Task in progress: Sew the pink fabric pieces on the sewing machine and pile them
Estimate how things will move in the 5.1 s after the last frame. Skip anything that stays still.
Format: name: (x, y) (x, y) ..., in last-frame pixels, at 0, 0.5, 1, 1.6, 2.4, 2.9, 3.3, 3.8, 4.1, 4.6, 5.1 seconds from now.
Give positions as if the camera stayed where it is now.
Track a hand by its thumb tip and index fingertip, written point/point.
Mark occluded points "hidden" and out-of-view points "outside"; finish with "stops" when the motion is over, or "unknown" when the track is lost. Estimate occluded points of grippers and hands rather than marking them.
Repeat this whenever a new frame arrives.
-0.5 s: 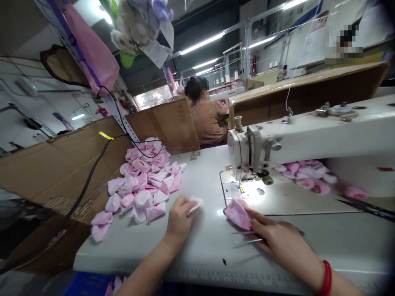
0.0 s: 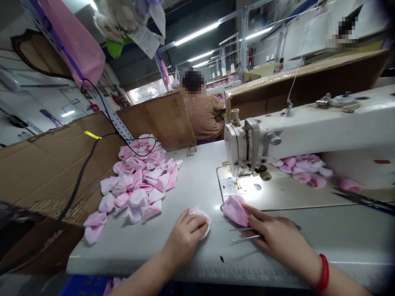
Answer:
pink fabric piece: (236, 210) (232, 205) (236, 206) (236, 203) (238, 201) (239, 202) hidden hidden hidden hidden (227, 176)
pale pink fabric piece: (201, 219) (214, 206) (226, 187) (230, 181) (230, 178) (233, 179) (232, 183) (230, 178) (229, 178) (228, 177) hidden
metal tweezers: (250, 234) (240, 233) (247, 224) (254, 218) (251, 218) (251, 219) hidden hidden hidden hidden hidden
left hand: (203, 229)/(211, 227) (212, 215)/(227, 212) (237, 199)/(238, 198) (242, 193)/(243, 192) (244, 191)/(247, 190) (244, 192)/(247, 190) (240, 199)/(246, 192) (237, 191)/(244, 186) (236, 194)/(245, 186) (234, 192)/(244, 185) (235, 191)/(248, 187)
right hand: (252, 230)/(250, 227) (241, 227)/(240, 220) (249, 217)/(239, 209) (244, 215)/(243, 209) (252, 213)/(247, 209) (256, 212)/(247, 210) (264, 190)/(264, 195) (263, 182)/(266, 189) (264, 183)/(267, 190) (265, 180)/(270, 188) (339, 194)/(332, 183)

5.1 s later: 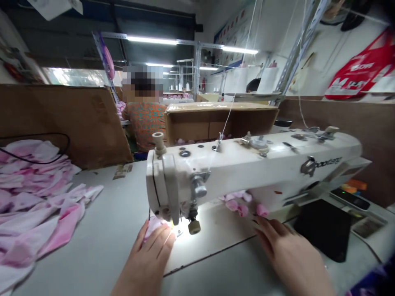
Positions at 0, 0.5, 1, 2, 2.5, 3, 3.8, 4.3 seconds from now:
pink fabric piece: (156, 225) (160, 235) (160, 235) (163, 250) (167, 248) (167, 249) (165, 250) hidden
metal tweezers: hidden (237, 264) outside hidden hidden hidden hidden hidden
small pale pink fabric piece: hidden (212, 258) outside (177, 231) (172, 238) hidden hidden hidden
left hand: (162, 252)/(181, 238) (191, 288)/(198, 253) outside/(175, 281) (162, 248)/(170, 244) (165, 235)/(166, 241) (167, 240)/(175, 241) (167, 240)/(175, 239) unknown
right hand: (260, 233)/(254, 219) (241, 269)/(237, 277) outside (202, 219)/(210, 225) (196, 230)/(198, 237) (199, 227)/(203, 237) (201, 223)/(203, 234) (198, 223)/(204, 233)

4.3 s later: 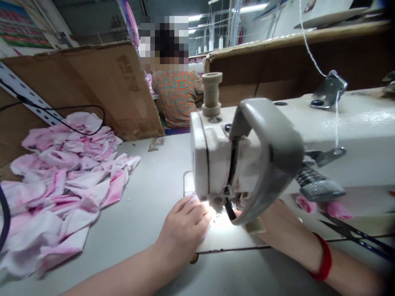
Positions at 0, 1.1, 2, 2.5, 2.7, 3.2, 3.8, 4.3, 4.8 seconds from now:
pink fabric piece: hidden (208, 227) (207, 222) (210, 223) (209, 223) (206, 220) (200, 214) (203, 222) (212, 220)
metal tweezers: hidden hidden hidden hidden hidden hidden (232, 237) (223, 257) (213, 275)
right hand: (239, 207)/(245, 218) (242, 212)/(243, 217) (238, 218)/(242, 225) (244, 210)/(254, 224) (241, 212)/(249, 223) (242, 210)/(252, 222) (236, 229)/(238, 225) (227, 238)/(209, 224) (220, 254)/(210, 246)

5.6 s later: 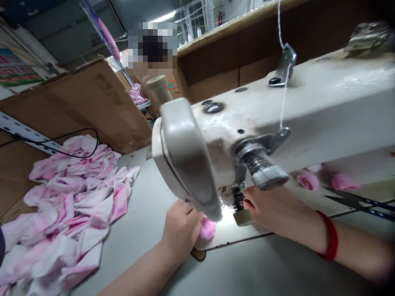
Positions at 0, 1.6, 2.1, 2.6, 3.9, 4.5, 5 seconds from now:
pink fabric piece: (207, 228) hidden hidden (196, 199) hidden (198, 207) (198, 207)
metal tweezers: hidden (230, 214) hidden hidden hidden (299, 179) outside
small folded pink fabric piece: (308, 181) (308, 181) (308, 181) (308, 181) (308, 181) (281, 228) outside
right hand: (239, 197)/(247, 206) (241, 206)/(247, 216) (242, 202)/(250, 210) (242, 200)/(248, 209) (237, 199)/(238, 196) (323, 185)/(313, 176) outside

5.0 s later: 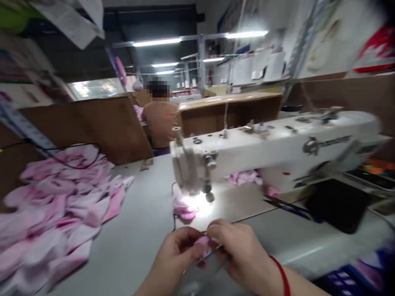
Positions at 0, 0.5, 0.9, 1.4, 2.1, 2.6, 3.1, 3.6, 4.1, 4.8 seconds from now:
pink fabric piece: (185, 206) (185, 206) (185, 206) (185, 206) (185, 206) (184, 208) (188, 216) (193, 220) stops
metal tweezers: (210, 257) (213, 250) (218, 249) (218, 267) (218, 267) (221, 231) (199, 233) (200, 235) hidden hidden
small folded pink fabric piece: (204, 246) (189, 246) (190, 249) (194, 266) (189, 262) (201, 231) (186, 246) (184, 247) (195, 214) (195, 216)
left hand: (208, 244)/(207, 244) (194, 249)/(187, 234) (196, 246)/(191, 235) (187, 267)/(201, 280) (198, 274)/(188, 240) (181, 222)/(187, 217) unknown
right hand: (218, 244)/(207, 241) (217, 253)/(211, 255) (218, 252)/(212, 252) (219, 270)/(223, 284) (227, 283)/(218, 275) (226, 230)/(222, 230) (202, 230)/(190, 227) (202, 234)/(196, 234) (214, 205)/(216, 212) (210, 206)/(213, 213)

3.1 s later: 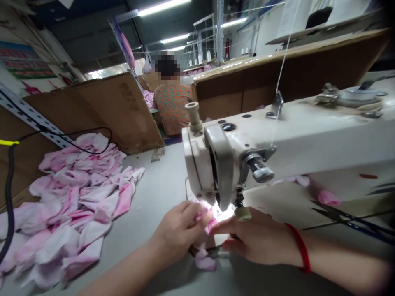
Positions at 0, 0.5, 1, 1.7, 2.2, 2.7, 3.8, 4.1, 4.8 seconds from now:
pink fabric piece: (206, 217) (211, 222) (207, 220) (209, 221) (208, 224) (210, 222) (211, 225) (212, 226) (211, 220)
small folded pink fabric piece: (205, 261) (203, 260) (215, 219) (214, 219) hidden hidden hidden hidden hidden
right hand: (226, 243)/(210, 237) (227, 248)/(217, 244) (242, 211)/(245, 220) (235, 209)/(238, 218) (235, 207)/(239, 213) (235, 206)/(238, 212) (241, 206)/(248, 216) (240, 207)/(242, 214) (240, 208)/(244, 215)

